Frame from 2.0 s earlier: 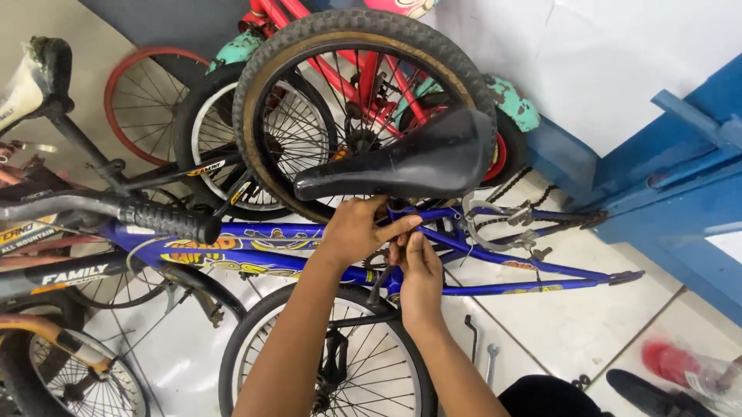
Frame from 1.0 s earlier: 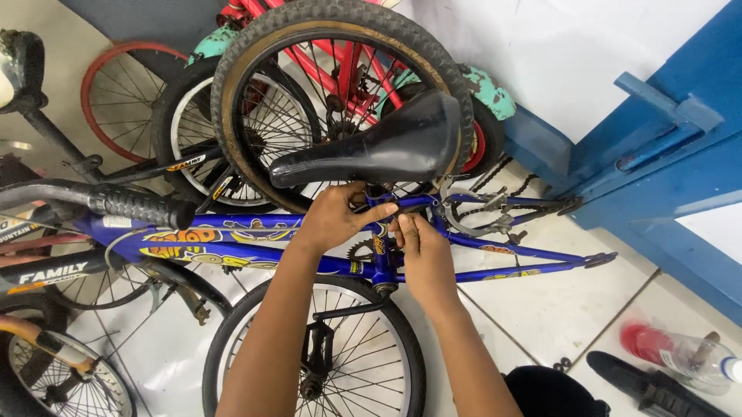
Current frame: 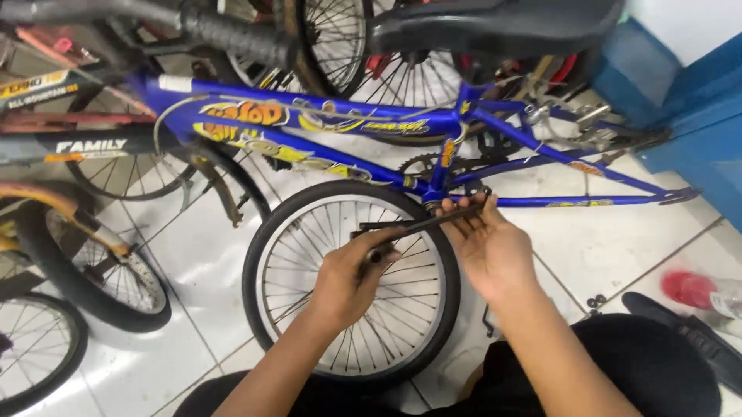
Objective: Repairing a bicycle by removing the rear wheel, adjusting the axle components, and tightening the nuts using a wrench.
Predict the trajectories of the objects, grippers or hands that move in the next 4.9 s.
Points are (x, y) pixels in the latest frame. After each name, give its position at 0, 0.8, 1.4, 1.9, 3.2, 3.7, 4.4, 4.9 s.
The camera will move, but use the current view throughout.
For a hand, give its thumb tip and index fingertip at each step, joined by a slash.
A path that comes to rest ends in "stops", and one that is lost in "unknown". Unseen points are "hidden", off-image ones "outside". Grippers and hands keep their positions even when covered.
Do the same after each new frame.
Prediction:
loose bicycle wheel with black tire and silver rim: (351, 281) (351, 281) (351, 281) (351, 281) (351, 281) (351, 281) (354, 275) (350, 302)
dark double-ended swivel socket wrench: (427, 225) (448, 200) (474, 157) (478, 162) (477, 184) (407, 304) (405, 320) (404, 316)
left hand: (396, 255)/(401, 231) (462, 173)/(435, 173) (507, 97)/(473, 90) (499, 105)/(461, 99) (412, 239)/(429, 208) (310, 291)/(310, 279) (342, 357)/(340, 335) (326, 377)/(323, 364)
right hand: (497, 194)/(481, 198) (462, 191)/(439, 194) (493, 123)/(463, 150) (492, 132)/(461, 166) (464, 163)/(454, 177) (359, 299)/(377, 293) (370, 320)/(367, 294) (364, 329)/(365, 290)

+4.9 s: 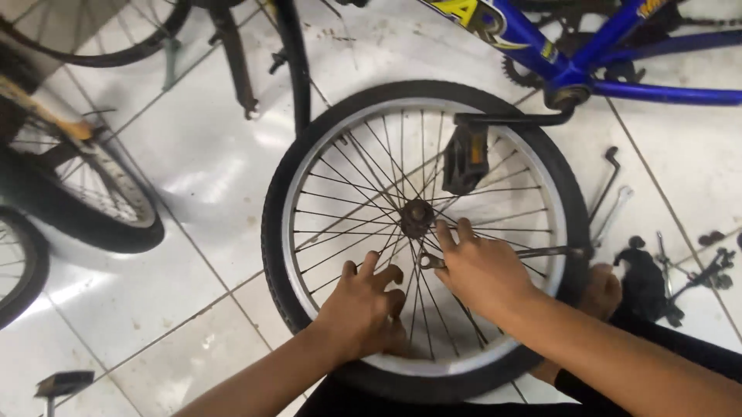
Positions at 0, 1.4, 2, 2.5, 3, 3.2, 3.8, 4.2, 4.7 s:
loose bicycle wheel with black tire and silver rim: (423, 234) (436, 180) (408, 193) (324, 150) (287, 140) (291, 144) (300, 90) (294, 87) (247, 80)
dark double-ended swivel socket wrench: (504, 255) outside (718, 189) (620, 54) (439, 10) outside outside (529, 27) outside
left hand: (396, 325)/(390, 309) outside/(379, 47) outside/(326, 32) outside/(109, 12) outside/(19, 15) outside/(51, 9) outside outside (726, 35)/outside
right hand: (443, 268)/(447, 220) (544, 80)/(533, 146) (567, 311)/(532, 191) (455, 154)/(447, 15) (282, 46)/outside (284, 32)/outside outside (476, 16)/outside outside

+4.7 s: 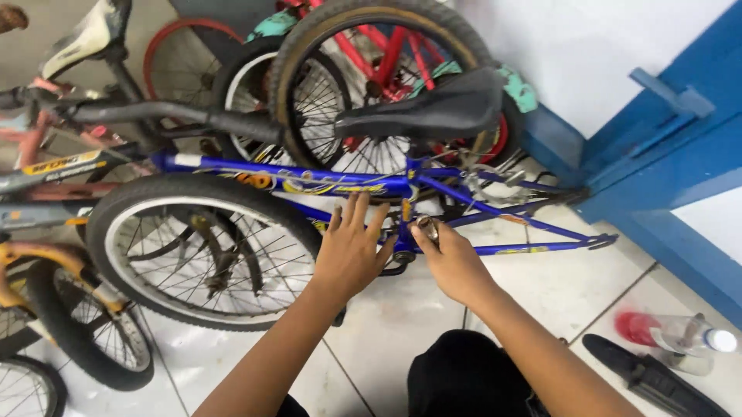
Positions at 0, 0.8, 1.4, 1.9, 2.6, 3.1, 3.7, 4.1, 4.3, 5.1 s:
dark double-ended swivel socket wrench: (441, 243) (428, 202) (436, 192) (431, 195) (418, 201) (421, 203) (424, 207) (421, 197) (426, 190) (427, 191)
dark offset ring wrench: (467, 289) (467, 289) (467, 289) (467, 289) (473, 311) (463, 302) (470, 234) (471, 183) (506, 190) hidden
left hand: (393, 239)/(385, 204) (425, 173)/(433, 161) (438, 160)/(439, 151) (454, 178)/(422, 153) (439, 179)/(395, 135) (433, 181)/(397, 139) (441, 189)/(404, 152) (441, 182)/(405, 145) (446, 180)/(411, 144) (445, 186)/(412, 158)
right hand: (413, 228)/(421, 228) (447, 170)/(429, 186) (445, 177)/(425, 206) (445, 185)/(429, 217) (465, 305)/(479, 299) (458, 291)/(464, 286) (453, 214)/(452, 199) (454, 159)/(454, 153) (455, 154)/(451, 150) (473, 132)/(476, 144)

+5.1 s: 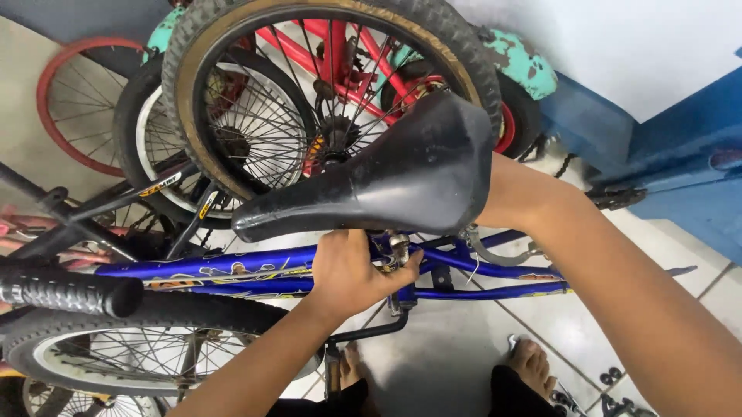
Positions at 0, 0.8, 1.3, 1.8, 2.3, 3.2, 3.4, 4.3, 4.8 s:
dark double-ended swivel socket wrench: (397, 272) (400, 267) (402, 264) (407, 268) (414, 266) (412, 272) (413, 273) (417, 280) (417, 280)
dark offset ring wrench: hidden (542, 167) (546, 199) (557, 358) (547, 340) (495, 315) (464, 313) (495, 303) (506, 304)
left hand: (421, 260)/(371, 220) (422, 246)/(377, 225) (418, 245)/(375, 221) (410, 242)/(363, 223) (414, 249)/(361, 219) (408, 248)/(383, 226) (409, 250)/(384, 218) (442, 354)/(436, 343) (437, 354)/(449, 325)
right hand: (458, 162)/(464, 177) (451, 162)/(457, 177) (464, 189)/(469, 203) (524, 355)/(529, 379) (511, 337)/(492, 335) (466, 273)/(447, 271) (449, 273)/(429, 269) (464, 312)/(452, 309) (463, 314)/(455, 298)

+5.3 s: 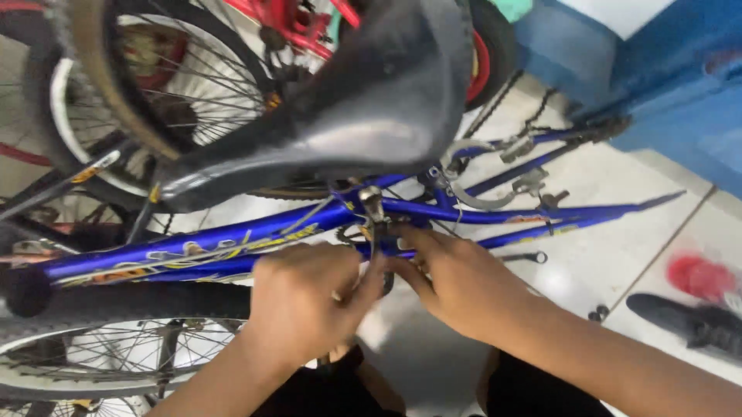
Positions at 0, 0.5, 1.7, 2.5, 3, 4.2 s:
dark double-ended swivel socket wrench: (378, 232) (367, 232) (373, 218) (381, 222) (365, 233) (366, 239)
left hand: (373, 260)/(336, 297) (360, 193)/(344, 176) (364, 192)/(342, 174) (370, 188)/(339, 164) (369, 192)/(324, 190) (355, 191)/(321, 167)
right hand: (397, 268)/(393, 236) (364, 234)/(362, 262) (370, 234)/(371, 244) (378, 236)/(379, 259) (365, 225)/(332, 248) (378, 259)/(359, 286)

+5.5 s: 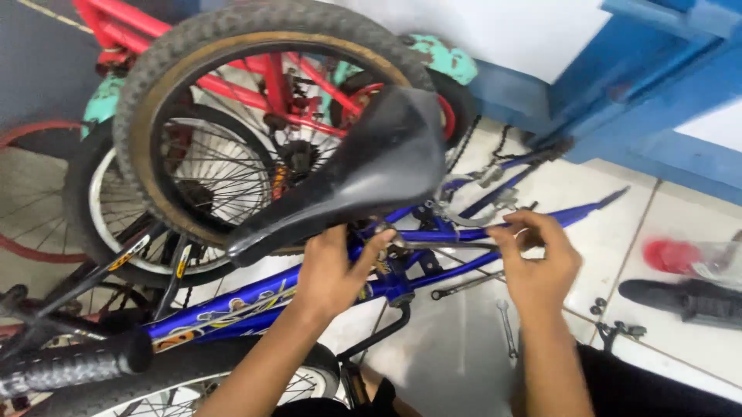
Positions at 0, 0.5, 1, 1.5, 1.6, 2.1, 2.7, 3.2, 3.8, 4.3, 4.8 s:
dark double-ended swivel socket wrench: (452, 243) (449, 245) (450, 246) (455, 247) (456, 246) (449, 236) (439, 240) (441, 259) (458, 331) (440, 348) (449, 356)
left hand: (389, 239)/(354, 211) (377, 242)/(347, 233) (374, 242)/(347, 233) (376, 251)/(350, 234) (373, 251)/(350, 234) (387, 248)/(355, 225) (384, 250)/(334, 222) (413, 268)/(348, 223) (418, 381)/(423, 364) (407, 368)/(402, 357) (440, 375)/(430, 347)
right hand: (485, 224)/(507, 220) (556, 241)/(523, 247) (582, 235)/(546, 268) (560, 222)/(551, 269) (572, 216)/(559, 262) (572, 179)/(549, 239) (552, 212)/(541, 250) (548, 241)/(547, 276) (507, 274)/(484, 284) (457, 326)/(459, 319) (451, 362)/(457, 339)

